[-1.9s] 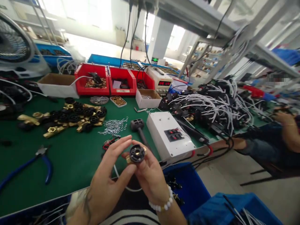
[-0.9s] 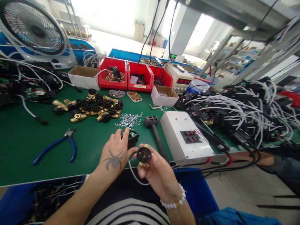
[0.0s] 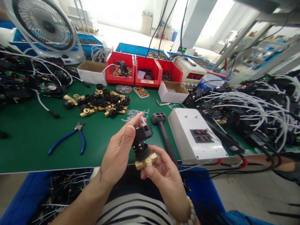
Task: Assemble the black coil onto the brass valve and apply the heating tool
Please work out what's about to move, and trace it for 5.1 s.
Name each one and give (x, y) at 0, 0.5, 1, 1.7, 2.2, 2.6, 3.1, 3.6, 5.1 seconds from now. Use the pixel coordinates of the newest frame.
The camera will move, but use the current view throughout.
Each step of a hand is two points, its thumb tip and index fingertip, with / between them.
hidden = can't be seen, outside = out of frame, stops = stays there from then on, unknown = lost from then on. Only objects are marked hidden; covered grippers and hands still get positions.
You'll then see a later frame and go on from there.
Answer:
brass valve with black round cap: (146, 160) (147, 163) (153, 155) (167, 168) (167, 182) (174, 188) (142, 160) (138, 159) (143, 149)
black coil housing with white cable: (142, 133) (142, 135) (147, 134) (162, 143) (176, 161) (180, 164) (141, 143) (134, 142) (140, 134)
left hand: (129, 123)/(140, 114) (128, 124)/(141, 115) (150, 145)/(143, 114) (164, 167)/(154, 135) (168, 171)/(161, 165) (169, 176)/(167, 176) (141, 160)/(137, 139) (134, 159)/(130, 137) (143, 150)/(136, 128)
right hand: (146, 165)/(146, 148) (147, 168)/(147, 149) (152, 155)/(149, 144) (191, 127)/(168, 128) (205, 130)/(185, 146) (202, 128)/(180, 151) (154, 128)/(152, 129) (131, 121)/(131, 118) (150, 134)/(147, 136)

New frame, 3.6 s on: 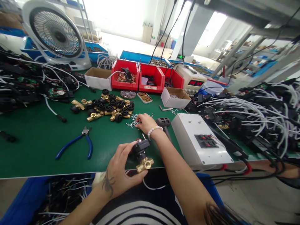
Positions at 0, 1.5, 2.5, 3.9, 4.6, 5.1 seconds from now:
brass valve with black round cap: (145, 164) (150, 154) (149, 156) (148, 155) (149, 156) (150, 155)
black coil housing with white cable: (141, 147) (146, 139) (144, 141) (146, 140) (144, 141) (148, 140)
dark gray mallet: (165, 126) (165, 126) (165, 126) (175, 138) (164, 144) (215, 124)
small metal retaining clip: hidden (155, 144) (148, 145) hidden hidden hidden
left hand: (141, 164)/(137, 142) (150, 155)/(143, 133) (149, 156)/(143, 134) (149, 156)/(144, 134) stops
right hand: (135, 125)/(136, 123) (158, 139)/(155, 141) (152, 140)/(148, 146) (185, 154)/(193, 171) (179, 158)/(191, 173) (204, 147)/(203, 167)

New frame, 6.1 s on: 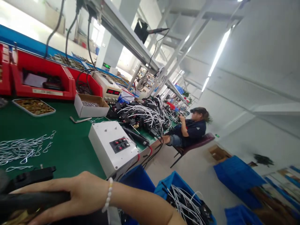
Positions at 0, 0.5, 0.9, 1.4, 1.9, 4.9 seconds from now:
brass valve with black round cap: (18, 215) (25, 211) (24, 209) (31, 206) (22, 216) hidden
black coil housing with white cable: (7, 193) (15, 196) (8, 190) (20, 183) (9, 188) hidden
dark gray mallet: (20, 186) outside (56, 174) (98, 140) (45, 183) hidden

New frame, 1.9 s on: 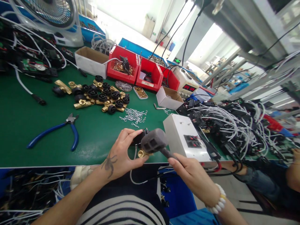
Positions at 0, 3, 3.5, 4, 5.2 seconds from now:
brass valve with black round cap: (142, 154) hidden hidden (147, 150) (143, 151)
dark gray mallet: (158, 144) hidden hidden (164, 130) (171, 127)

